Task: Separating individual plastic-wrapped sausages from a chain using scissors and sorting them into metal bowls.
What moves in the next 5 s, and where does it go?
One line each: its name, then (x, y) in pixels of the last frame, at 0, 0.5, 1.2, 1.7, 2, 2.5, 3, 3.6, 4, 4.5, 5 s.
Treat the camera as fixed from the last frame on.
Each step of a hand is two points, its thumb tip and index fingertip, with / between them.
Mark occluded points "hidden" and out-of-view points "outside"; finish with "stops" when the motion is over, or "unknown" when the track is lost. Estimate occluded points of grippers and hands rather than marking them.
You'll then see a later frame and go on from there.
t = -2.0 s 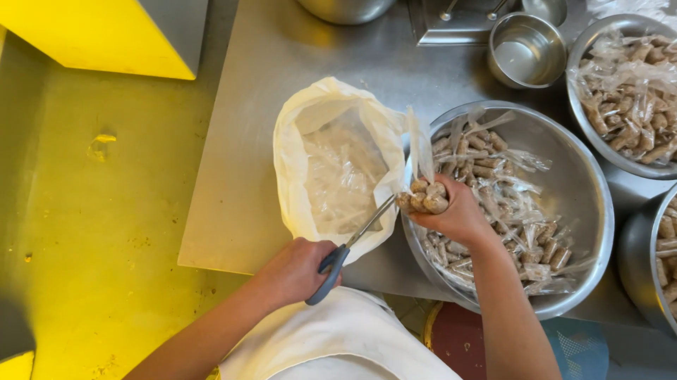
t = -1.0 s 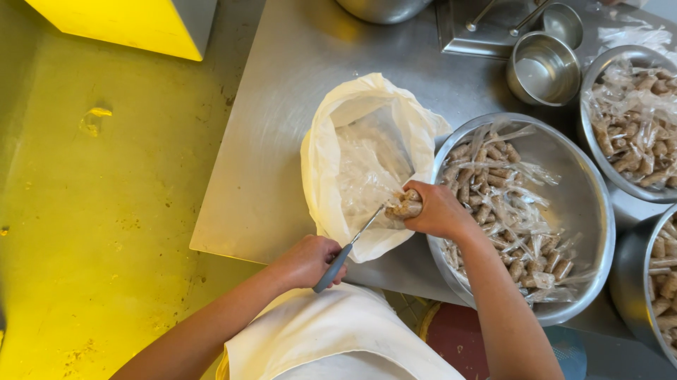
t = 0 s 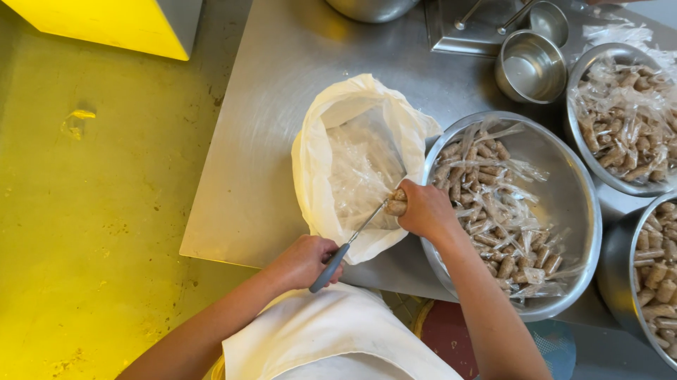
grey-handled scissors: (347, 245) (342, 241) (370, 251) (383, 248) (381, 247) (376, 242) (367, 234) (357, 233) (360, 217) (407, 217) (406, 216)
bunch of wrapped sausages: (398, 203) (396, 210) (450, 170) (437, 176) (436, 178) (430, 182) (421, 184) (427, 196) (657, 273) hidden hidden
left hand: (343, 272)/(339, 268) (341, 268)/(337, 269) (371, 279)/(375, 281) (389, 270)/(387, 279) (385, 273)/(385, 279) (380, 266)/(378, 273) (372, 258)/(372, 265) (361, 249)/(362, 260) (365, 234)/(366, 241) (415, 235)/(415, 240) (417, 234)/(416, 237)
right hand: (403, 219)/(400, 198) (405, 225)/(397, 206) (443, 171)/(445, 157) (438, 170)/(428, 164) (436, 172)/(429, 168) (429, 175)/(423, 174) (413, 180)/(421, 177) (423, 191)/(430, 188) outside/(666, 270) (511, 219)/(505, 218) (462, 172)/(460, 176)

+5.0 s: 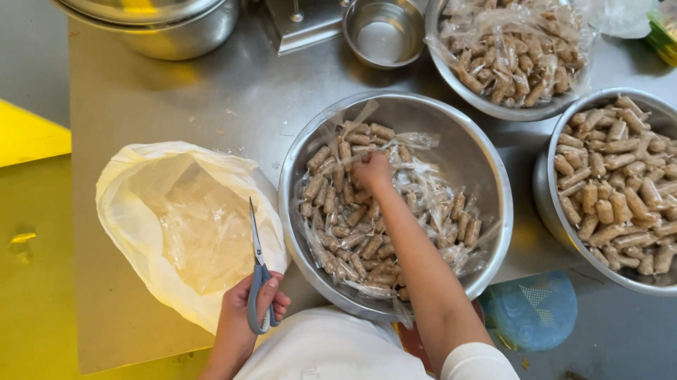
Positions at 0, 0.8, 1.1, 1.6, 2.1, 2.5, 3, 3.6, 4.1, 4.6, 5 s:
grey-handled scissors: (259, 265) (261, 261) (268, 257) (312, 240) (344, 244) (259, 255) (269, 269) (239, 306) (217, 320) (210, 316) (208, 313)
bunch of wrapped sausages: (360, 160) (360, 153) (339, 165) (367, 153) (365, 154) (421, 155) (385, 180) (396, 190) (285, 239) (262, 246) (255, 256)
left hand: (275, 280)/(282, 281) (279, 275)/(285, 275) (284, 272)/(289, 272) (324, 262)/(321, 249) (349, 269)/(344, 255) (274, 278)/(276, 272) (283, 293)/(285, 286) (249, 337)/(254, 325) (212, 357)/(210, 353) (205, 351)/(207, 340) (205, 348)/(205, 339)
right hand: (358, 167)/(361, 170) (359, 147)/(359, 145) (333, 177)/(337, 163) (367, 163)/(366, 152) (360, 161)/(366, 160) (411, 182)/(402, 155) (383, 192)/(395, 178) (377, 212)/(388, 192) (278, 276)/(277, 247) (262, 276)/(257, 241) (255, 276)/(247, 248)

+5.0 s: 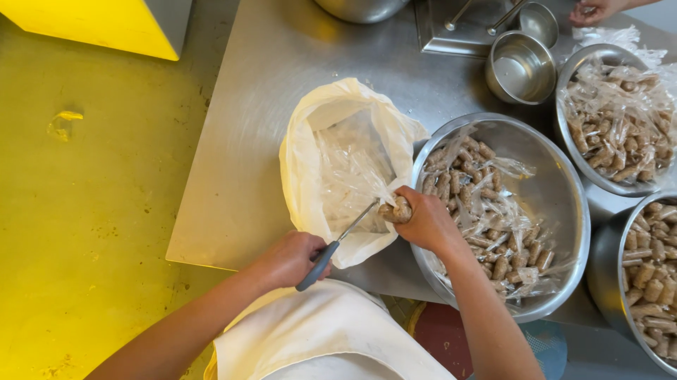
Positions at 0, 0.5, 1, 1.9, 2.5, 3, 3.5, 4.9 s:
grey-handled scissors: (335, 243) (331, 241) (335, 252) (378, 256) (373, 257) (372, 256) (363, 244) (338, 220)
bunch of wrapped sausages: (396, 210) (397, 212) (392, 211) (426, 175) (426, 183) (426, 186) (414, 192) (662, 258)
left hand: (330, 271)/(324, 265) (327, 268)/(323, 266) (326, 279)/(323, 273) (380, 281)/(378, 294) (376, 280)/(374, 293) (373, 282)/(373, 291) (364, 273)/(361, 277) (344, 236)/(346, 245)
right hand: (391, 227)/(388, 201) (391, 234)/(389, 202) (391, 232)/(385, 207) (422, 171)/(419, 159) (422, 179)/(417, 166) (425, 178)/(422, 166) (418, 176)/(412, 183) outside/(665, 268)

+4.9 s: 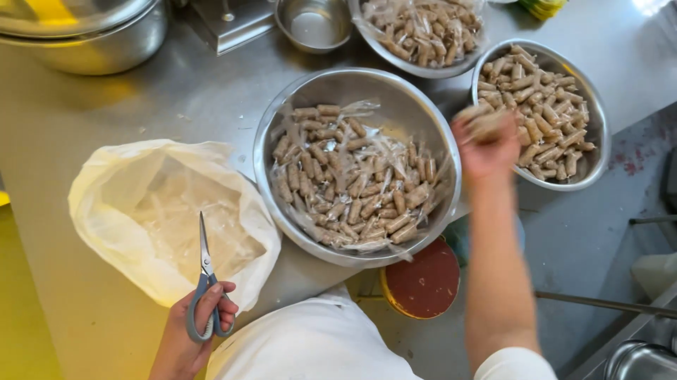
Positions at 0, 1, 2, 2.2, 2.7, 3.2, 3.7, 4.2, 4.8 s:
grey-handled scissors: (206, 274) (227, 268) (246, 252) (254, 252) (258, 256) (261, 275) (217, 291) (215, 295) (220, 302)
bunch of wrapped sausages: hidden hidden (375, 102) (327, 148) (335, 178) (308, 180) (265, 211) (251, 227) (251, 227)
left hand: (218, 286)/(233, 289) (246, 274)/(256, 274) (266, 260)/(269, 260) (274, 260)/(275, 259) (276, 268)/(277, 266) (265, 305)/(260, 308) (225, 324)/(220, 325) (219, 329)/(223, 329) (222, 332)/(226, 327)
right hand: (499, 114)/(494, 127) (344, 121)/(348, 116) (366, 121)/(365, 121) (335, 151)/(335, 148) (331, 191)/(342, 172) (295, 203)/(299, 162) (274, 233)/(244, 192) (263, 247)/(224, 210) (265, 237)/(223, 207)

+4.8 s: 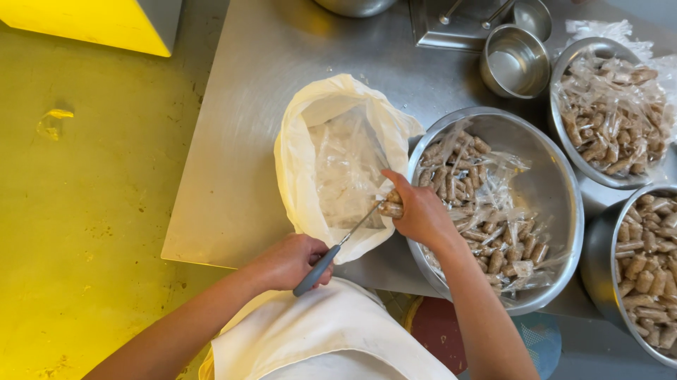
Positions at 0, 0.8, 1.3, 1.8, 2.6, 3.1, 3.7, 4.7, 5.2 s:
grey-handled scissors: (337, 248) (334, 248) (344, 246) (376, 254) (371, 247) (360, 241) (352, 240) (383, 225) (391, 227)
bunch of wrapped sausages: (391, 205) (389, 206) (441, 170) (431, 176) (425, 183) (414, 190) (408, 190) hidden hidden
left hand: (328, 273)/(329, 270) (326, 274)/(323, 267) (346, 273)/(352, 277) (380, 278)/(377, 292) (374, 271)/(377, 285) (365, 263)/(366, 277) (355, 261)/(359, 276) (389, 240)/(392, 249) (401, 242)/(401, 251)
right hand: (397, 220)/(380, 174) (396, 208)/(386, 167) (429, 175)/(438, 155) (429, 174)/(428, 159) (426, 180)/(427, 170) (411, 187)/(413, 177) (411, 186)/(416, 179) (497, 226)/(493, 223) (462, 187)/(469, 179)

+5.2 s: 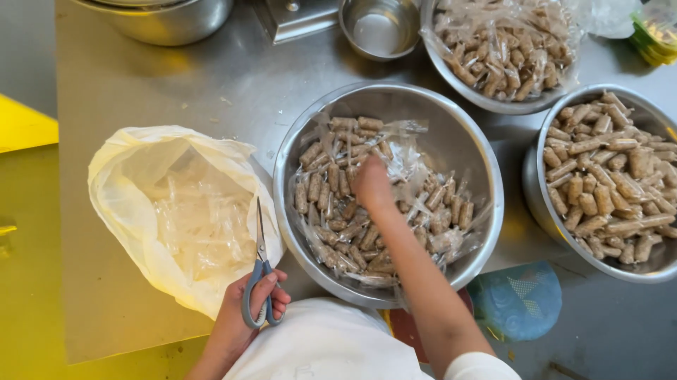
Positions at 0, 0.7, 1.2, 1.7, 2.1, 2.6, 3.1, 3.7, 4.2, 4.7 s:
grey-handled scissors: (261, 261) (254, 261) (272, 286) (226, 295) (208, 292) (187, 301) (192, 300) (174, 317) (202, 312) (201, 309)
bunch of wrapped sausages: (364, 167) (356, 172) (355, 176) (289, 223) (269, 231) (262, 226) (254, 227) (257, 182) (262, 190) (255, 208)
left hand: (274, 273)/(284, 279) (270, 274)/(279, 278) (278, 316)/(275, 305) (222, 328)/(213, 332) (206, 328)/(204, 324) (186, 337)/(185, 335) (190, 337)/(194, 336) (166, 360)/(189, 367) (202, 349)/(216, 360) (203, 343)/(219, 351)
right hand: (364, 175)/(371, 163) (353, 194)/(357, 162) (340, 204)/(341, 185) (278, 254)/(278, 231) (263, 268)/(261, 235) (265, 244)/(260, 217) (268, 234)/(263, 223) (245, 177)/(245, 169) (257, 179)/(259, 167) (247, 202)/(247, 187)

